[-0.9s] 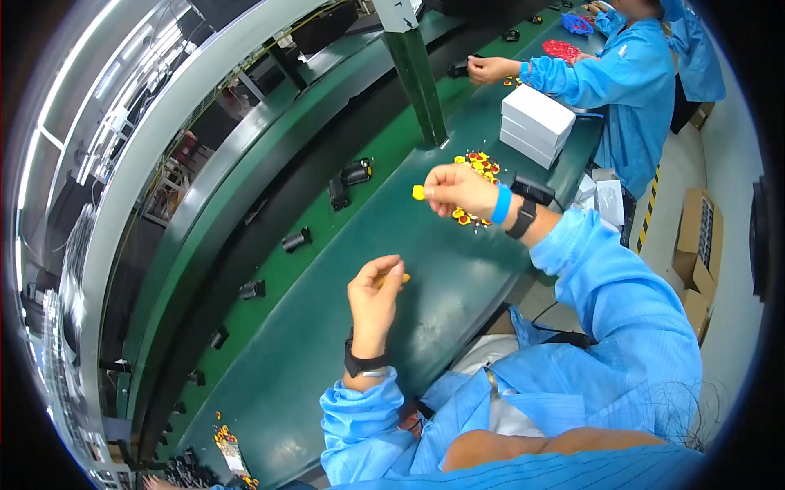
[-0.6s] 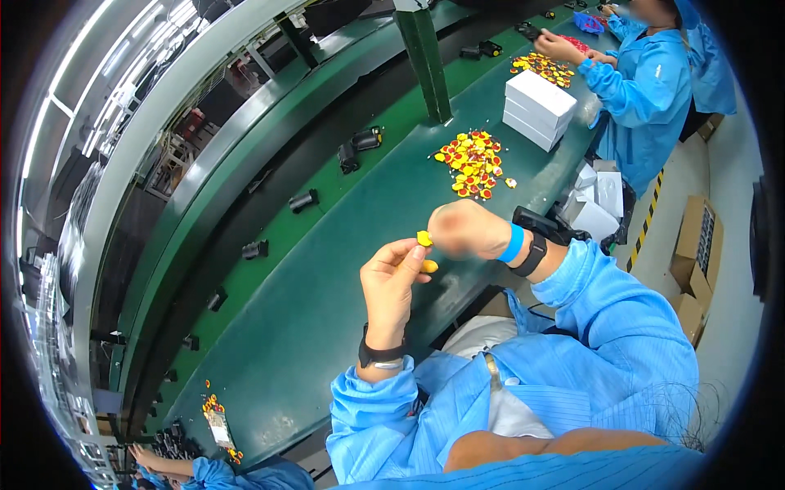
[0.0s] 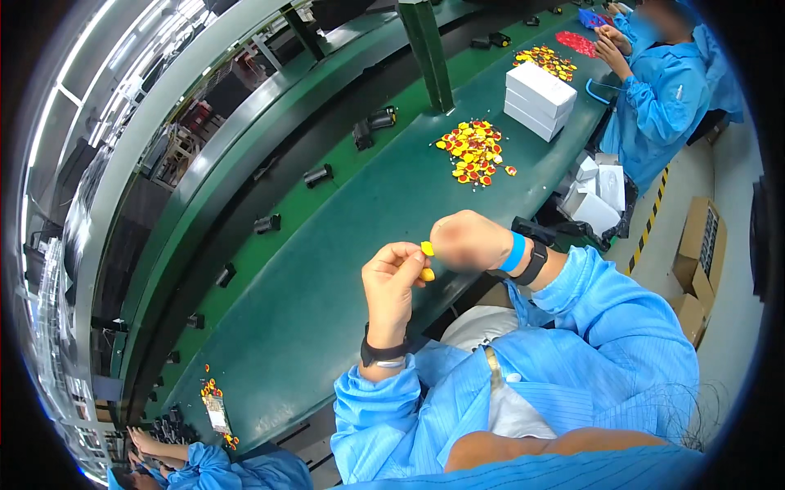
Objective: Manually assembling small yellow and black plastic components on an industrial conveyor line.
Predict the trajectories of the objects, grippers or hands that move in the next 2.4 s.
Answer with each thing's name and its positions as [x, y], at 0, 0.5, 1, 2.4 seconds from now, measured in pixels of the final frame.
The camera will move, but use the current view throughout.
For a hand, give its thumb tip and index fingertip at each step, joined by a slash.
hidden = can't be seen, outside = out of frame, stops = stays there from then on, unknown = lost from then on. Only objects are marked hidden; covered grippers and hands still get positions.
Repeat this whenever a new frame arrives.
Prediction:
small yellow plastic cap: [427, 249] [423, 255] [454, 244] [444, 254]
left hand: [418, 252]/[420, 251] [416, 261]/[419, 261] [384, 385]/[385, 383] [296, 200]/[303, 205]
right hand: [434, 246]/[439, 251] [432, 251]/[437, 258] [460, 241]/[468, 246] [452, 253]/[454, 255]

